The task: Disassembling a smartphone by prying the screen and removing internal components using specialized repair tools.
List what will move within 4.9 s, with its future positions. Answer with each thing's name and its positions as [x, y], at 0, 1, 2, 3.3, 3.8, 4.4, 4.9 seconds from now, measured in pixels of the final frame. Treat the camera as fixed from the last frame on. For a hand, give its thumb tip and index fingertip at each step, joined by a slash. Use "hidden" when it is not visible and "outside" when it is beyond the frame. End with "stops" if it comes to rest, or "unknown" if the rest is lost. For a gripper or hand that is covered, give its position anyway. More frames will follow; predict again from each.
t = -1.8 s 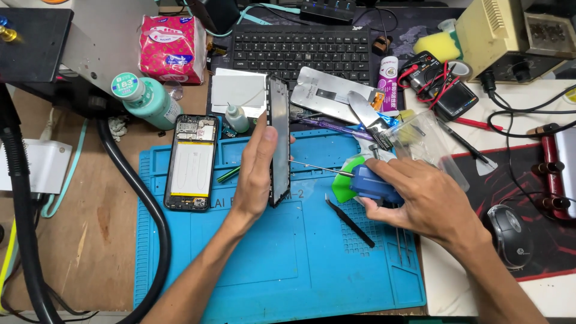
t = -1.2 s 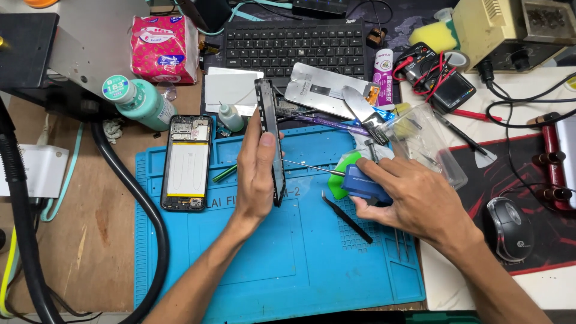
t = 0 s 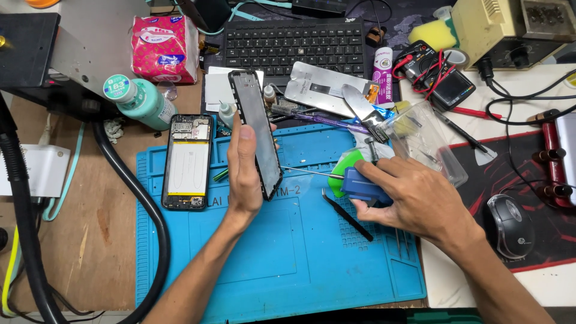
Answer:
black phone frame with silver plate: [256, 135] [231, 140] [226, 135] [222, 131] [212, 131] [210, 132] [215, 138]
blue rotary glue remover tool: [366, 185] [360, 189] [362, 189] [364, 199] [364, 198] [360, 204] [363, 205]
left hand: [244, 133]/[234, 110] [220, 149]/[219, 116] [217, 154]/[239, 118] [200, 148]/[249, 115] [186, 148]/[243, 110] [187, 154]/[240, 112] [216, 183]/[222, 121]
right hand: [355, 203]/[363, 171] [347, 201]/[354, 171] [348, 203]/[358, 172] [351, 215]/[357, 180] [352, 214]/[353, 178] [349, 222]/[350, 183] [352, 225]/[351, 185]

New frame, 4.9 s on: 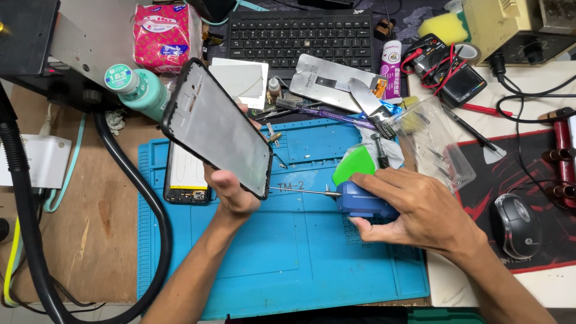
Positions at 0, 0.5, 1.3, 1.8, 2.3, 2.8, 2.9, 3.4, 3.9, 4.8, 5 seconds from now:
black phone frame with silver plate: [218, 130] [216, 136] [313, 171] [316, 180] [320, 173] [305, 148] [297, 148] [265, 150] [274, 158] [265, 152] [264, 152]
blue rotary glue remover tool: [367, 201] [367, 206] [410, 168] [408, 174] [409, 174] [402, 178] [402, 177] [396, 159] stops
left hand: [219, 176]/[224, 113] [228, 189]/[215, 117] [294, 133]/[349, 148] [303, 138]/[358, 159] [292, 128]/[339, 137] [334, 174]/[322, 134] [327, 165]/[303, 108] [286, 151]/[290, 130] [295, 157]/[290, 177] [286, 151]/[292, 157] [284, 152]/[284, 118]
right hand: [356, 220]/[355, 180] [357, 225]/[353, 185] [424, 154]/[390, 138] [424, 165]/[385, 149] [426, 158]/[380, 149] [419, 164]/[373, 155] [419, 166]/[373, 149] [378, 178]/[394, 138] stops

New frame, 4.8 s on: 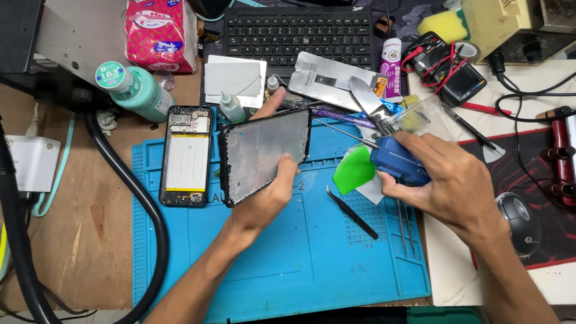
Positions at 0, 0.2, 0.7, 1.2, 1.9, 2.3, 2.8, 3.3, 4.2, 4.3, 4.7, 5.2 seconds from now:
black phone frame with silver plate: [265, 155] [265, 156] [256, 153] [253, 152] [254, 155] [250, 153] [250, 155] [252, 163] [259, 146] [263, 146] [262, 134] [267, 127]
blue rotary glue remover tool: [399, 161] [400, 161] [397, 165] [394, 170] [393, 172] [393, 172] [391, 174] [394, 176] [392, 184] [390, 185] [381, 185] [377, 178]
left hand: [288, 154]/[294, 160] [286, 155]/[286, 120] [284, 153]/[285, 160] [280, 153]/[274, 108] [278, 151]/[273, 106] [275, 147]/[267, 104] [280, 151]/[266, 106] [280, 155]/[260, 117] [289, 151]/[274, 103] [296, 150]/[282, 102] [286, 140]/[313, 140] [256, 124]/[277, 102]
right hand: [380, 177]/[397, 140] [380, 177]/[397, 140] [378, 183]/[395, 144] [376, 186]/[391, 147] [374, 192]/[387, 148] [374, 190]/[388, 149] [372, 191]/[386, 152] [375, 193]/[388, 153] [375, 202]/[382, 164] [374, 204]/[381, 165] [365, 202]/[372, 163] [361, 192]/[376, 157]

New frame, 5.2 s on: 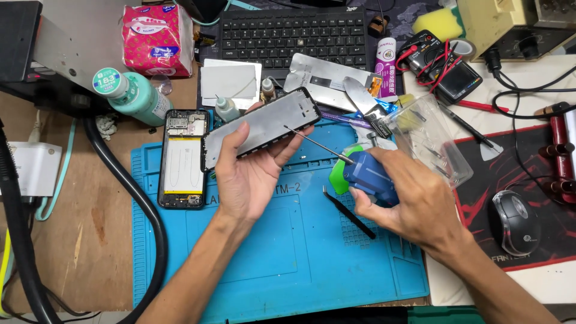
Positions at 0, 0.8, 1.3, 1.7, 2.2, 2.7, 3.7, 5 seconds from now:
black phone frame with silver plate: [260, 129] [261, 133] [259, 135] [260, 136] [250, 132] [253, 135] [251, 136] [272, 143]
blue rotary glue remover tool: [371, 177] [351, 192] [353, 192] [359, 186] [367, 179] [355, 188] [352, 191] [399, 151]
left hand: [248, 125]/[270, 103] [253, 128]/[275, 113] [245, 121]/[273, 106] [286, 140]/[287, 119] [251, 121]/[269, 104] [250, 122]/[262, 103] [244, 122]/[260, 101] [294, 150]/[281, 106]
right hand: [355, 191]/[370, 156] [335, 206]/[352, 170] [336, 207]/[353, 170] [341, 200]/[359, 162] [351, 191]/[370, 157] [339, 201]/[356, 166] [336, 204]/[352, 170] [382, 152]/[409, 120]

